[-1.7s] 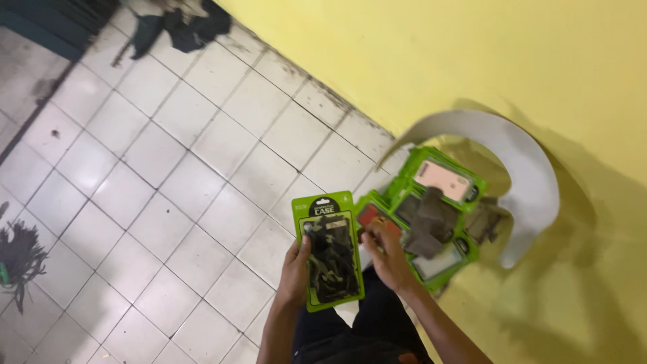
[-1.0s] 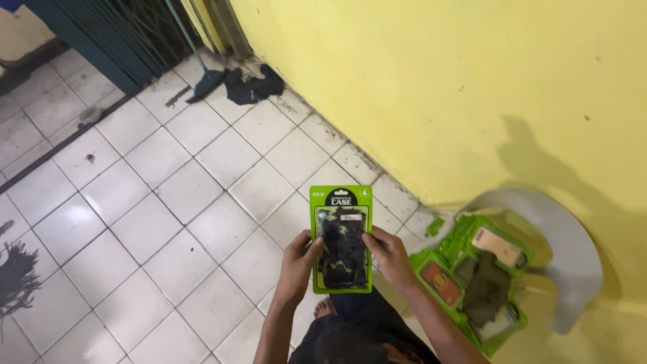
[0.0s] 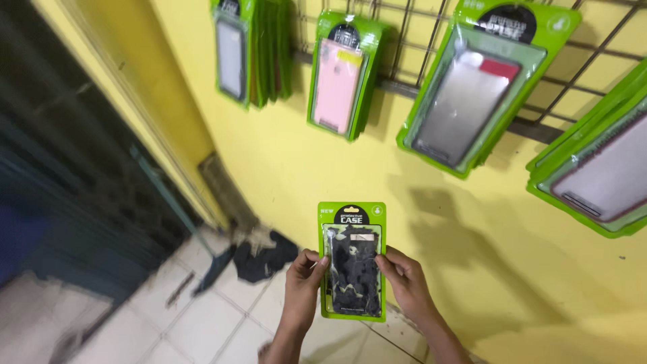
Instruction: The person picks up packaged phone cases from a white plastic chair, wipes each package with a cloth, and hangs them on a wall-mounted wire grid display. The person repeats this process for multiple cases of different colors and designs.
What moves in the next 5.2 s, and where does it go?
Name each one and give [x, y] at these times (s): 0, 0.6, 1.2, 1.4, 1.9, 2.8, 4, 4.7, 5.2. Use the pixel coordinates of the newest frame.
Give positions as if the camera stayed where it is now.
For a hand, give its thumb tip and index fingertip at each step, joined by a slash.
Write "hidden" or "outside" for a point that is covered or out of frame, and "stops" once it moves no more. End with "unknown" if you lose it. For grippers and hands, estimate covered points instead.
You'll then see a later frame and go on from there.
camouflage phone case in green package: [352, 262] [425, 108] outside outside outside hidden hidden hidden hidden
left hand: [327, 259]/[326, 266] [391, 93]/[377, 95] outside outside outside [482, 171]/[493, 158] outside outside outside
right hand: [378, 256]/[377, 266] [461, 125]/[456, 127] outside outside outside [571, 199]/[569, 191] outside outside outside

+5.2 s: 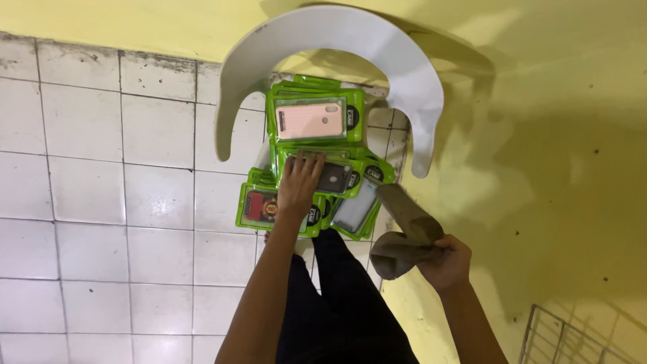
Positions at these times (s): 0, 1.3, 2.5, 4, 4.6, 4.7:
dark gray phone case in green package: [323, 175] outside outside outside outside outside
gray-brown wiping cloth: [406, 235] outside outside outside outside outside
left hand: [306, 188]/[323, 152] outside outside outside outside outside
right hand: [442, 239]/[423, 226] outside outside outside outside outside

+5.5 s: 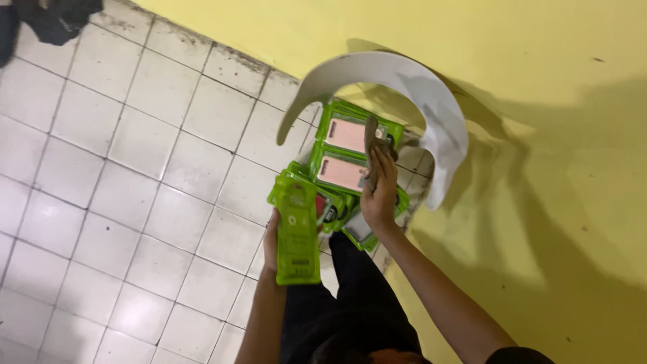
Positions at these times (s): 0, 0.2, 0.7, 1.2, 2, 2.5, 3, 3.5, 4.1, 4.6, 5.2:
dark gray phone case in green package: [297, 231] [297, 232] [297, 222] [234, 265] outside outside outside hidden hidden hidden hidden
gray-brown wiping cloth: [375, 152] [358, 144] [344, 160] [328, 180] stops
left hand: [275, 209]/[299, 194] [277, 210]/[303, 198] [278, 200]/[306, 190] [245, 270]/[209, 235] outside outside outside unknown
right hand: [364, 171]/[374, 151] [349, 179]/[348, 149] [330, 204]/[331, 168] [245, 257]/[244, 248] outside outside outside unknown

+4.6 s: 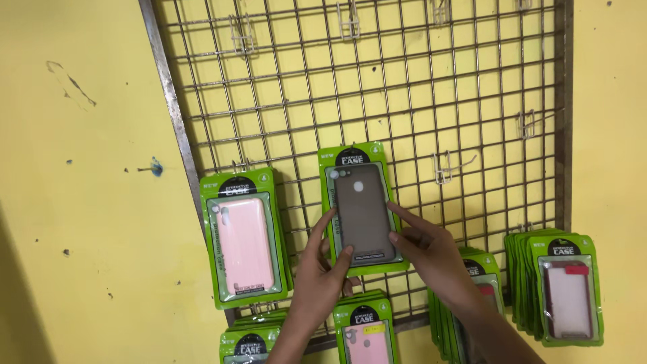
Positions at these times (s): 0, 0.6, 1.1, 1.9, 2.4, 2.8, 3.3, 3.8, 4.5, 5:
dark gray phone case in green package: [362, 209] [319, 201] hidden hidden hidden hidden hidden hidden hidden hidden
left hand: [351, 251]/[333, 208] outside outside outside outside outside outside outside outside outside
right hand: [389, 239]/[390, 208] outside outside outside outside outside outside outside outside outside

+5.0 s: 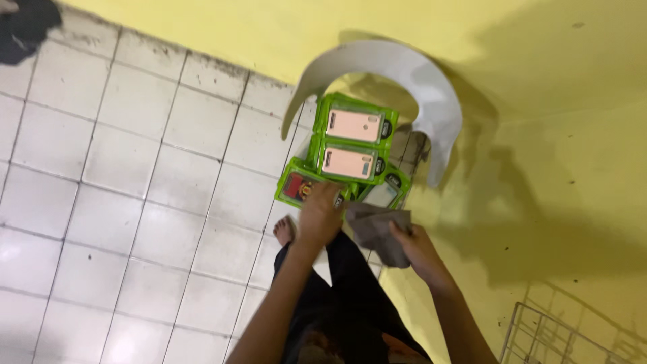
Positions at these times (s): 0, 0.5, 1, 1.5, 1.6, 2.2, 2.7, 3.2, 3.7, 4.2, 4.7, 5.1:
red Manchester United phone case in green package: [310, 190] [320, 190] [327, 213] [381, 224] [397, 217] [400, 227] [353, 184] [376, 226] [366, 211] [349, 205] [303, 227] [301, 248]
gray-brown wiping cloth: [380, 232] [397, 232] [430, 218] [416, 180] [437, 180] [466, 173] [457, 211] [458, 190] [415, 204] [404, 299] [412, 172] [384, 143]
left hand: [344, 207]/[344, 190] [311, 197]/[328, 168] [331, 231]/[325, 185] [383, 224]/[401, 191] [376, 216]/[410, 188] [407, 222]/[433, 167] [321, 200]/[358, 159] [347, 231]/[393, 190] [342, 201]/[362, 148] [309, 202]/[361, 145] [266, 228]/[306, 193] [265, 244]/[298, 225]
right hand: [390, 226]/[386, 229] [412, 219]/[403, 220] [446, 218]/[437, 208] [427, 260]/[440, 204] [469, 215]/[443, 182] [474, 283]/[461, 213] [516, 207]/[468, 181] [522, 214]/[463, 174] [394, 262]/[385, 205] [398, 355]/[382, 318] [418, 162]/[423, 167] [378, 163]/[381, 146]

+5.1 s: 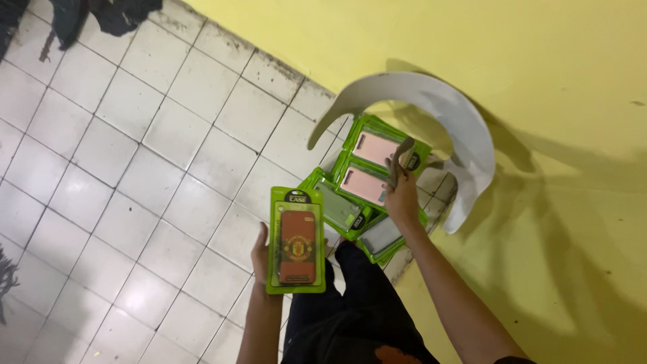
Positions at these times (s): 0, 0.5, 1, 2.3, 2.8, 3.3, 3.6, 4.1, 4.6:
red Manchester United phone case in green package: [296, 241] [308, 236] [270, 253] outside outside outside hidden hidden hidden
gray-brown wiping cloth: [398, 165] [359, 169] [350, 185] hidden hidden hidden hidden hidden hidden
left hand: [263, 226]/[297, 218] [288, 233]/[295, 223] [249, 254]/[256, 240] outside outside outside unknown
right hand: [388, 182]/[395, 168] [346, 205]/[356, 186] [279, 231]/[281, 236] outside outside outside unknown

